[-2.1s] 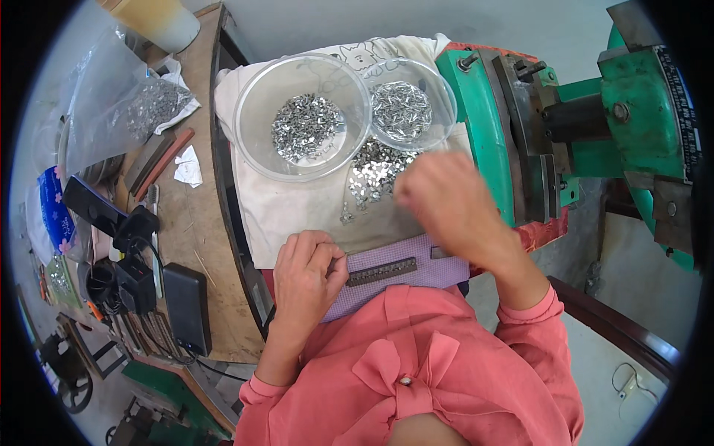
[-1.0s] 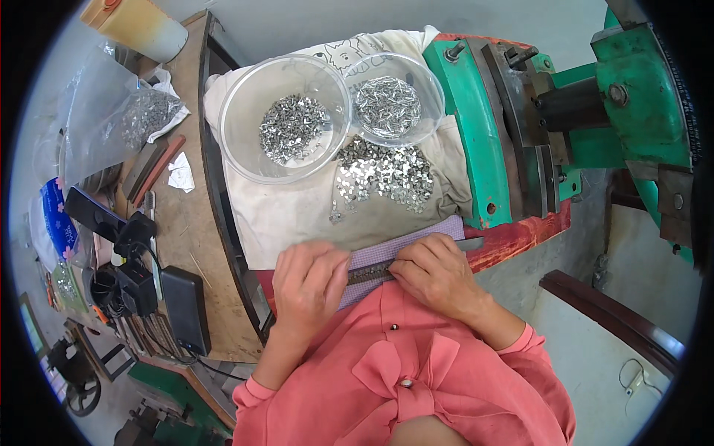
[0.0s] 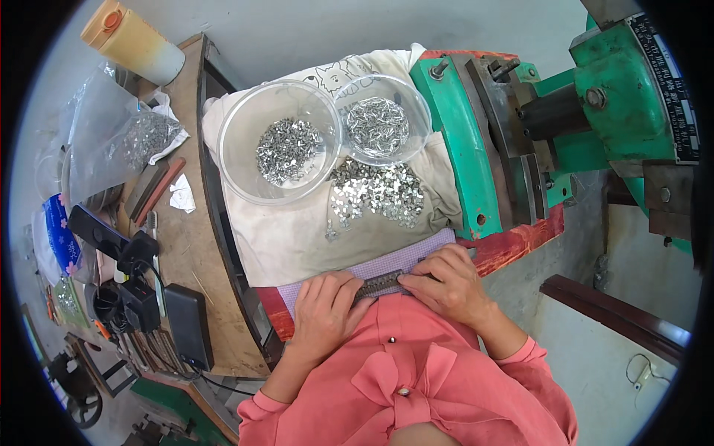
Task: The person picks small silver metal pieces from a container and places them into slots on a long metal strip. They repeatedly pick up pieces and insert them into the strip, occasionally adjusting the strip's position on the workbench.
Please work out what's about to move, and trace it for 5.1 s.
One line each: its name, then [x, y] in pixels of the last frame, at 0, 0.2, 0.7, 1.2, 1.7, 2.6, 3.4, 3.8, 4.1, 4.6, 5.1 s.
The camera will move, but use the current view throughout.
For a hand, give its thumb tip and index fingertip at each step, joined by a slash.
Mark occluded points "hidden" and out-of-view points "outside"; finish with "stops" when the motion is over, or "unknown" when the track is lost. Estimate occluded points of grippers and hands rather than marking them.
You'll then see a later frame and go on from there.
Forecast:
slotted dark metal strip: [377, 283] [377, 284] [367, 264] [359, 266] [362, 265] stops
left hand: [364, 298]/[359, 283] [356, 300]/[353, 284] [345, 281]/[341, 261] [330, 284]/[319, 262] [334, 283]/[325, 264] stops
right hand: [409, 287]/[406, 278] [408, 286]/[406, 272] [399, 271]/[399, 251] [379, 271]/[378, 243] [379, 267]/[378, 243] [400, 262]/[398, 244] [396, 264]/[396, 242] [418, 210]/[419, 196] [399, 121]/[401, 108] [380, 119]/[381, 111] [370, 117]/[370, 109]

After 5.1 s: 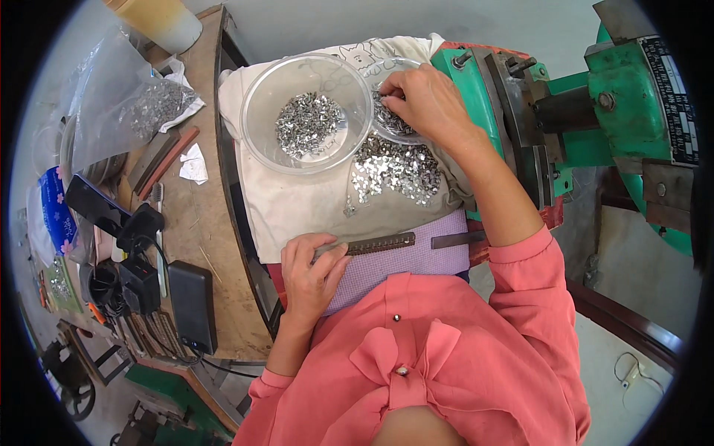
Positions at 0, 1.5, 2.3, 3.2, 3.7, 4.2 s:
pinch of small silver metal pieces: [380, 96] [413, 96] [418, 102] [410, 102] hidden hidden
left hand: [345, 260]/[341, 248] [379, 177]/[378, 159] [407, 108]/[408, 102] [401, 125]/[400, 105] [350, 258]/[345, 234] [345, 260]/[339, 241]
right hand: [389, 99]/[388, 92] [409, 96]/[404, 92] [420, 99]/[408, 100] [414, 99]/[412, 97] [391, 212]/[395, 206] [388, 221]/[390, 214]

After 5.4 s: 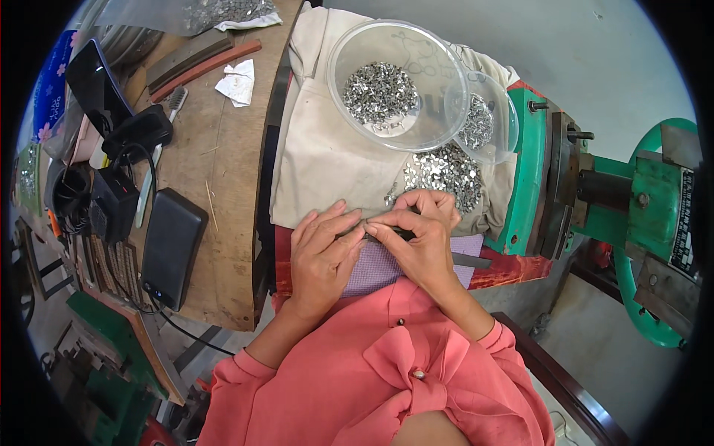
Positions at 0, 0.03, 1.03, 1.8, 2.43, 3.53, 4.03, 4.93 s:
slotted dark metal strip: [368, 232] [369, 232] [373, 232] [386, 235] [389, 236] stops
pinch of small silver metal pieces: [364, 224] [364, 224] [370, 228] [379, 229] [396, 231] [411, 235] [411, 234] [419, 236]
right hand: [370, 231]/[377, 223] [370, 231]/[377, 223] [374, 234]/[381, 224] [384, 235]/[391, 225] [398, 237]/[405, 227] [413, 240]/[420, 230] [414, 240]/[422, 232] [420, 240]/[427, 233]

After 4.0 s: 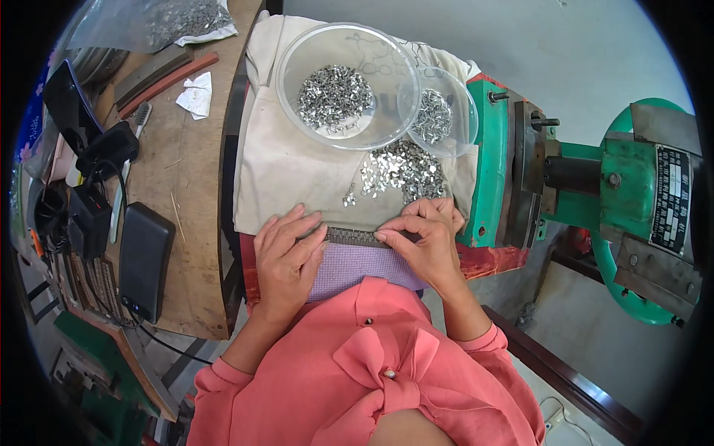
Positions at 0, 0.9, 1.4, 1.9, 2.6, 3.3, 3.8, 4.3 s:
left hand: [321, 247]/[324, 231] [316, 246]/[319, 231] [315, 245]/[317, 230] [315, 242]/[314, 230] [319, 232]/[310, 229] stops
right hand: [379, 239]/[387, 230] [385, 239]/[392, 231] [369, 234]/[374, 226] [364, 234]/[367, 226] [386, 238]/[390, 234] [373, 237]/[377, 228] [369, 229]/[373, 221] [366, 238]/[373, 229]

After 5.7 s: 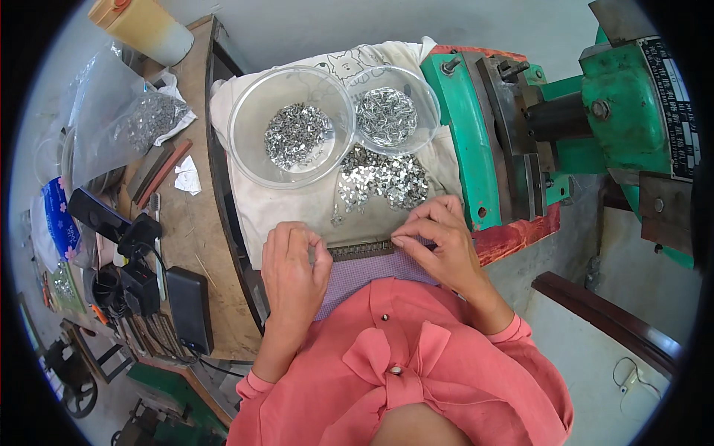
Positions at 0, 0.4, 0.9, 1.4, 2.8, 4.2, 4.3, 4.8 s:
flat plain metal bar: [467, 236] [467, 236] [467, 236] [467, 236] hidden [431, 249] [429, 244] [434, 234]
left hand: [319, 244]/[313, 240] [377, 149]/[375, 143] [324, 223]/[321, 216] [313, 265]/[308, 252] [325, 268]/[319, 248] [330, 261]/[323, 254] [334, 262]/[326, 251] [336, 267]/[332, 255]
right hand: [398, 242]/[399, 236] [403, 254]/[405, 245] [402, 249]/[403, 238] [392, 243]/[393, 235] [390, 244]/[392, 237] [442, 259]/[448, 243] [440, 254]/[446, 239] [441, 250]/[449, 235]

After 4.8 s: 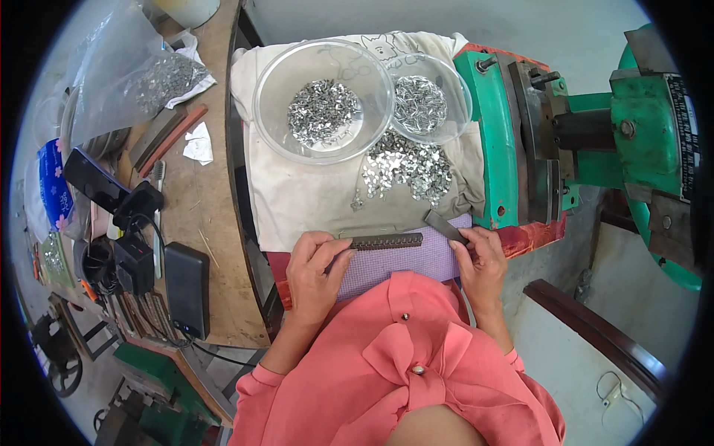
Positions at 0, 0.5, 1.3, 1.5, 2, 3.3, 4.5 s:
flat plain metal bar: [447, 229] [445, 227] [445, 226] [444, 225] [445, 228] [391, 242] [386, 250]
left hand: [347, 254]/[344, 241] [347, 253]/[344, 240] [342, 249]/[340, 237] [341, 248]/[340, 236] [341, 248]/[339, 235] [350, 249]/[340, 249] [363, 261]/[363, 245]
right hand: [452, 245]/[462, 231] [450, 242]/[461, 228] [448, 241]/[458, 227] [448, 239]/[458, 227] [448, 243]/[457, 231] [409, 247]/[415, 225] [400, 233]/[400, 227]

